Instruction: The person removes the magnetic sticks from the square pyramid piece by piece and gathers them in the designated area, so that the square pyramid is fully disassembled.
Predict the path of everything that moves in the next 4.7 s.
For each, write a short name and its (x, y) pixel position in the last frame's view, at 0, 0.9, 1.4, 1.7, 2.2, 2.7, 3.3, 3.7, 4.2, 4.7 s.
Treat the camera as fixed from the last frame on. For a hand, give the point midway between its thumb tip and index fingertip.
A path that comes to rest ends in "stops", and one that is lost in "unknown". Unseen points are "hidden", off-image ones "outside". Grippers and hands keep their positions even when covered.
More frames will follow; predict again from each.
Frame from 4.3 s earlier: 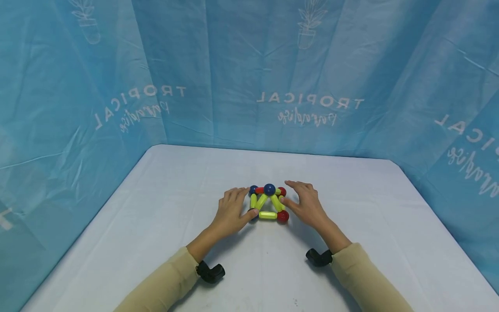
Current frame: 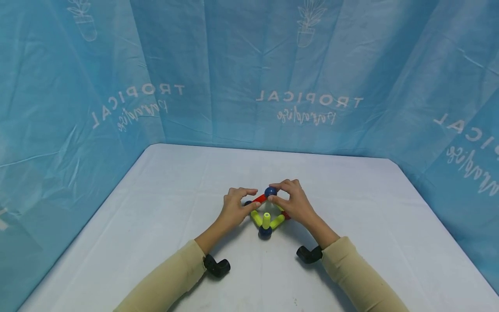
magnetic stick-and-ball frame: (266, 214) (267, 216) (267, 216) (268, 216) (273, 218) (272, 219) (271, 220) (270, 220) (265, 220) (252, 220)
blue magnetic ball: (271, 192) (269, 195) (273, 193) (275, 191) (276, 186) (274, 187) (272, 188) (271, 188) (281, 185) (291, 198)
yellow-green magnetic stick: hidden hidden hidden (268, 194) (266, 194) (265, 195) (263, 196) (262, 197) (250, 194) (238, 193)
red magnetic stick: (260, 199) (258, 201) (252, 199) (248, 202) (257, 218) (256, 222) (256, 222) (256, 222) (250, 225) (235, 224)
yellow-green magnetic stick: (266, 221) (269, 224) (269, 224) (271, 225) (289, 226) (289, 226) (289, 226) (289, 226) (284, 227) (268, 227)
left hand: (253, 196) (256, 204) (248, 201) (245, 205) (253, 219) (251, 196) (259, 197) (258, 197) (246, 196) (235, 194)
right hand: (263, 192) (261, 194) (264, 192) (266, 189) (271, 183) (268, 185) (265, 187) (264, 187) (274, 185) (284, 196)

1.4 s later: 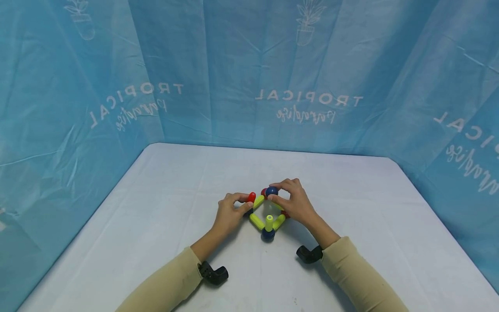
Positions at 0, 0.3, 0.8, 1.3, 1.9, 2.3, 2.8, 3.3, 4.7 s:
magnetic stick-and-ball frame: (267, 215) (267, 215) (272, 217) (272, 218) (270, 219) (270, 219) (265, 220) (252, 220) (255, 220)
blue magnetic ball: (272, 192) (274, 190) (275, 185) (273, 186) (271, 187) (270, 187) (280, 184) (291, 197) (293, 206)
yellow-green magnetic stick: hidden (267, 194) (265, 194) (265, 195) (263, 196) (262, 196) (250, 194) (238, 192) hidden
red magnetic stick: (251, 198) (248, 201) (256, 217) (256, 222) (256, 222) (256, 222) (249, 225) (235, 223) hidden
yellow-green magnetic stick: (269, 224) (271, 224) (289, 225) (289, 226) (289, 226) (289, 226) (283, 226) (267, 227) (265, 222)
left hand: (247, 200) (244, 204) (252, 219) (250, 196) (259, 196) (257, 196) (245, 195) (234, 193) (263, 174)
right hand: (264, 191) (266, 189) (270, 182) (268, 185) (264, 186) (263, 187) (274, 184) (283, 195) (286, 204)

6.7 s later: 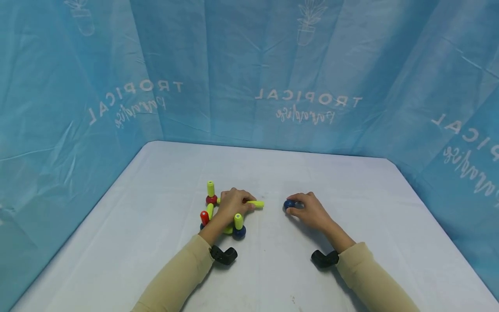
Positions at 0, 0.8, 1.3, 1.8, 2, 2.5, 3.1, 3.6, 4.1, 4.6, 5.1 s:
magnetic stick-and-ball frame: (225, 217) (225, 218) (224, 219) (227, 220) (227, 220) (225, 218) (250, 223) (278, 228) (281, 229) (287, 232) (292, 235)
blue magnetic ball: (288, 205) (285, 173) stops
yellow-green magnetic stick: (211, 189) (211, 189) (211, 189) (211, 189) (211, 189) (212, 189) (235, 194) (262, 198) (253, 203) (256, 211) (261, 213)
red magnetic stick: (204, 218) (204, 218) (204, 218) (204, 218) (204, 218) (204, 218) (233, 227) (263, 231) (267, 234) (273, 237) (278, 239)
yellow-green magnetic stick: (239, 222) (239, 222) (239, 222) (239, 222) (239, 222) (239, 222) (268, 229) (298, 236) (302, 238) (309, 242) (314, 245)
left hand: (250, 203) (251, 205) (251, 203) (236, 180) (220, 180) (211, 187) (233, 192) (260, 197) (250, 200) (250, 210) (255, 211)
right hand: (280, 204) (279, 172) (280, 168) (263, 176) (244, 188) (225, 202) (248, 208) (273, 212) (277, 214) (283, 217) (269, 212)

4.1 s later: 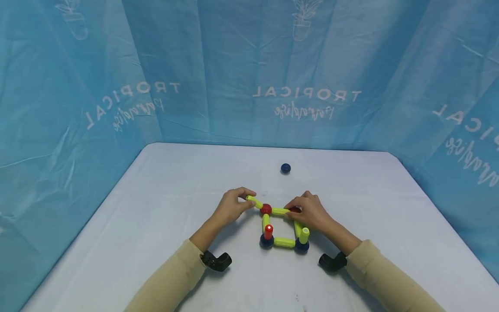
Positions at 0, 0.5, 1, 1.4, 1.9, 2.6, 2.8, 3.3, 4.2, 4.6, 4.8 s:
magnetic stick-and-ball frame: (283, 227) (289, 230) (294, 232) (293, 232) (294, 232) (293, 233) (293, 233) (290, 236) (288, 238) stops
yellow-green magnetic stick: (254, 202) (257, 210) (262, 212) (261, 212) (245, 199) (243, 174) stops
red magnetic stick: (268, 232) (275, 235) (280, 238) (279, 236) (279, 236) (279, 236) (279, 236) (270, 231) (266, 223) stops
yellow-green magnetic stick: (304, 236) (312, 239) (317, 242) (315, 242) (315, 242) (315, 242) (315, 242) (304, 248) (287, 253) stops
left hand: (251, 198) (251, 209) (257, 210) (256, 210) (241, 199) (237, 173) stops
right hand: (279, 212) (284, 215) (271, 210) (269, 211) (270, 211) (271, 210) (271, 210) (272, 213) (279, 213) (284, 213) (280, 214)

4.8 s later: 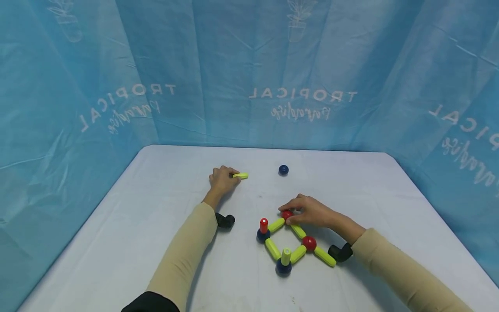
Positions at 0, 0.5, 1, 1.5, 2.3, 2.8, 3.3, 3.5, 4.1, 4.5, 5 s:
magnetic stick-and-ball frame: (287, 242) (275, 241) (274, 240) (275, 240) (284, 241) (286, 241) (292, 243) stops
red magnetic stick: (264, 226) (258, 213) (257, 212) (259, 211) (253, 215) (253, 218) (260, 220) (261, 221) (252, 215) (239, 186) (239, 178)
yellow-green magnetic stick: (286, 257) (255, 246) (256, 245) (256, 245) (267, 246) (269, 246) (276, 248) (276, 248) (276, 248) (274, 245) (273, 243)
left hand: (234, 175) (235, 175) (238, 173) (258, 209) (250, 214) (249, 218) (256, 220) (256, 220) (247, 214) (235, 186) (234, 178)
right hand: (277, 215) (277, 219) (268, 222) (270, 221) (277, 222) (278, 221) (268, 219) stops

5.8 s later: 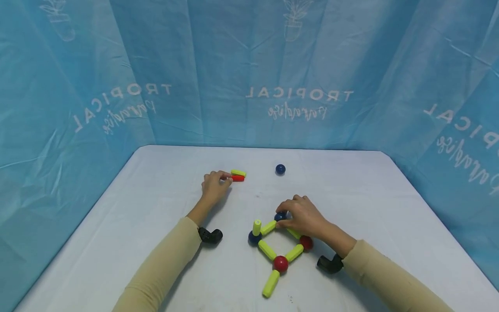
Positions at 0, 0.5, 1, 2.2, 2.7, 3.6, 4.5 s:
yellow-green magnetic stick: (257, 228) (254, 222) (257, 211) (252, 220) (255, 221) (237, 192) (236, 180)
left hand: (227, 178) (237, 203) (254, 209) (246, 220) (251, 222) (233, 192) (230, 179)

